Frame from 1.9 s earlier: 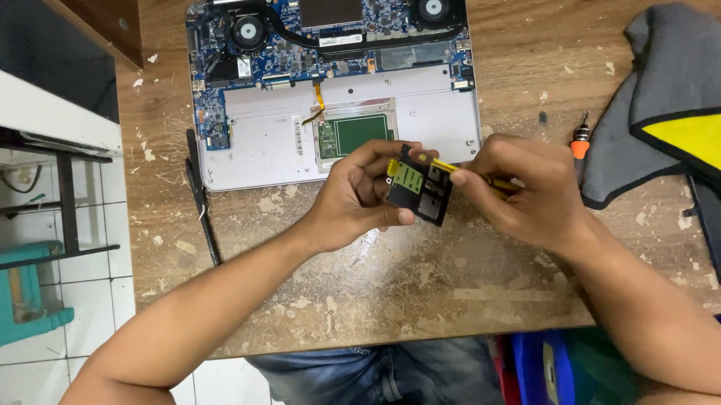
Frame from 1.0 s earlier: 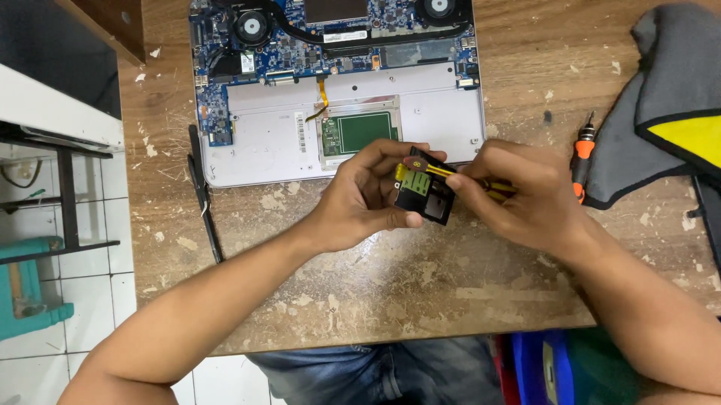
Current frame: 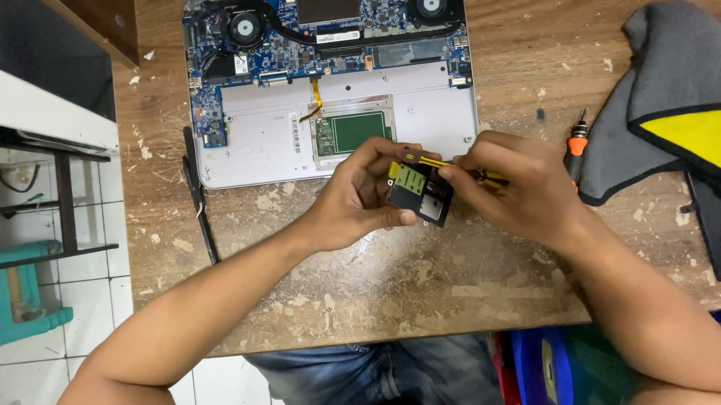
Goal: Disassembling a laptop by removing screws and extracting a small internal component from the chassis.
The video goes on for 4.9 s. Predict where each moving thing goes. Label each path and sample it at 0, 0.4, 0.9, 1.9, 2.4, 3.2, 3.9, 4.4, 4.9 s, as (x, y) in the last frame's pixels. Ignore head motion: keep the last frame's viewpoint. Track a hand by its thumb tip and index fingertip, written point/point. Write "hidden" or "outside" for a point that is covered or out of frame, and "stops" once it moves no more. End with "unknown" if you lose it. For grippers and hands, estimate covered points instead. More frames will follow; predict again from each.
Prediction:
yellow toothbrush: (469, 172) (485, 161) (463, 181) (465, 181) (465, 182) (468, 180) (466, 179) (470, 176) (477, 165)
right hand: (446, 169)/(468, 176) (461, 154)/(488, 173) (449, 175)/(476, 193) (451, 171)/(472, 196) (451, 171)/(473, 195) (454, 168)/(476, 193) (449, 177)/(469, 192) (451, 175)/(470, 187) (459, 161)/(478, 172)

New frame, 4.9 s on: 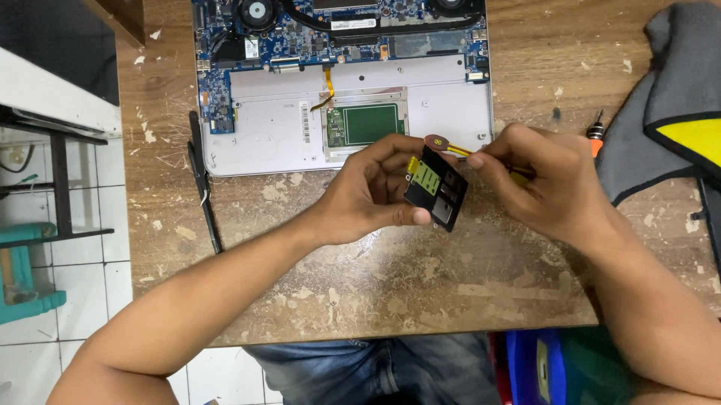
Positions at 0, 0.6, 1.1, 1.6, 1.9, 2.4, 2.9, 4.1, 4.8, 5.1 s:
small black component with green label: (436, 188) (436, 188) (436, 191) (435, 185) (435, 185) (437, 184) (433, 182) (425, 167) (429, 161) (433, 168)
yellow toothbrush: (493, 162) (487, 163) (485, 176) (490, 161) (482, 173) (489, 164) (483, 165) (495, 166) (492, 163) (486, 162)
left hand: (427, 219)/(437, 155) (426, 215)/(433, 152) (427, 220)/(436, 156) (426, 211)/(432, 151) (428, 208)/(434, 152) (424, 209)/(428, 155) (424, 206)/(428, 152) (416, 188)/(419, 131) (414, 177)/(434, 150) (416, 180)/(437, 142)
right hand: (475, 158)/(493, 170) (465, 158)/(485, 168) (463, 174)/(484, 184) (470, 154)/(490, 167) (461, 174)/(481, 182) (468, 155)/(489, 168) (464, 160)/(489, 180) (473, 167)/(502, 183) (470, 161)/(490, 170) (461, 157)/(491, 171)

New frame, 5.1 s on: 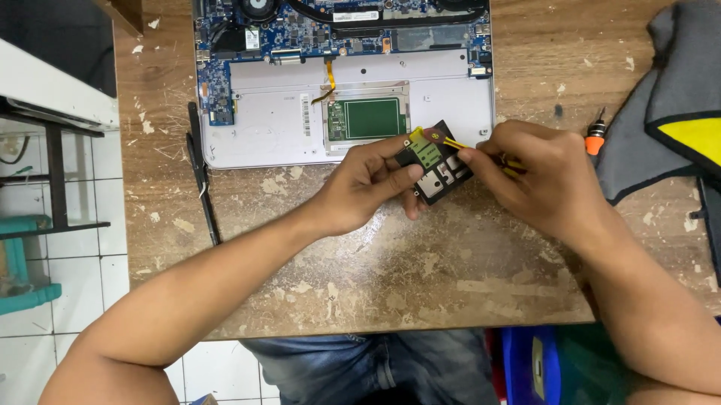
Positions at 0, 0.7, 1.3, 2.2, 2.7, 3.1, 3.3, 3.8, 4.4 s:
small black component with green label: (436, 163) (433, 160) (429, 155) (423, 154) (433, 171) (428, 153) (434, 164) (440, 184) (414, 157)
yellow toothbrush: (490, 159) (495, 160) (524, 135) (484, 171) (488, 173) (488, 171) (488, 174) (488, 163) (498, 172)
left hand: (419, 175)/(440, 138) (412, 169)/(438, 147) (407, 158)/(428, 147) (408, 155)/(429, 138) (421, 178)/(434, 140) (407, 159)/(424, 129) (417, 172)/(434, 136) (419, 190)/(441, 157) (398, 146)/(410, 140)
right hand: (465, 153)/(495, 168) (470, 158)/(499, 174) (508, 121)/(515, 127) (468, 152)/(468, 159) (467, 154)/(472, 159) (470, 157)/(473, 167) (472, 158)/(474, 170) (474, 152)/(475, 155) (484, 152)/(473, 153)

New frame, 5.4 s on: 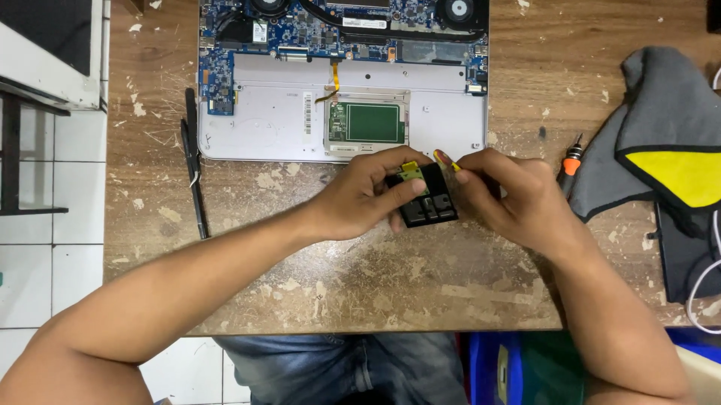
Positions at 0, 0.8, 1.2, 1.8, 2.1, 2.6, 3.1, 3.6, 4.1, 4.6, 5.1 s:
small black component with green label: (422, 195) (411, 175) (413, 181) (418, 198) (409, 164) (403, 160) (404, 163) (404, 165) (405, 167) stops
yellow toothbrush: (481, 191) (494, 198) (481, 201) (485, 179) (496, 180) (497, 185) (500, 178) (499, 176) (496, 177) (486, 190) (487, 191)
left hand: (419, 183)/(437, 176) (404, 159)/(415, 157) (411, 166)/(421, 163) (422, 187)/(431, 180) (401, 151)/(414, 141) (392, 144)/(398, 139) (403, 156)/(409, 143) (413, 169)/(413, 150) (412, 172)/(414, 152) stops
right hand: (458, 177)/(451, 176) (475, 181)/(474, 187) (462, 188)/(457, 193) (469, 161)/(463, 157) (478, 160)/(473, 162) (483, 166)/(483, 178) (482, 158)/(480, 166) (479, 158)/(478, 158) (471, 157)/(471, 158) (469, 175)/(456, 183) (468, 178)/(455, 190)

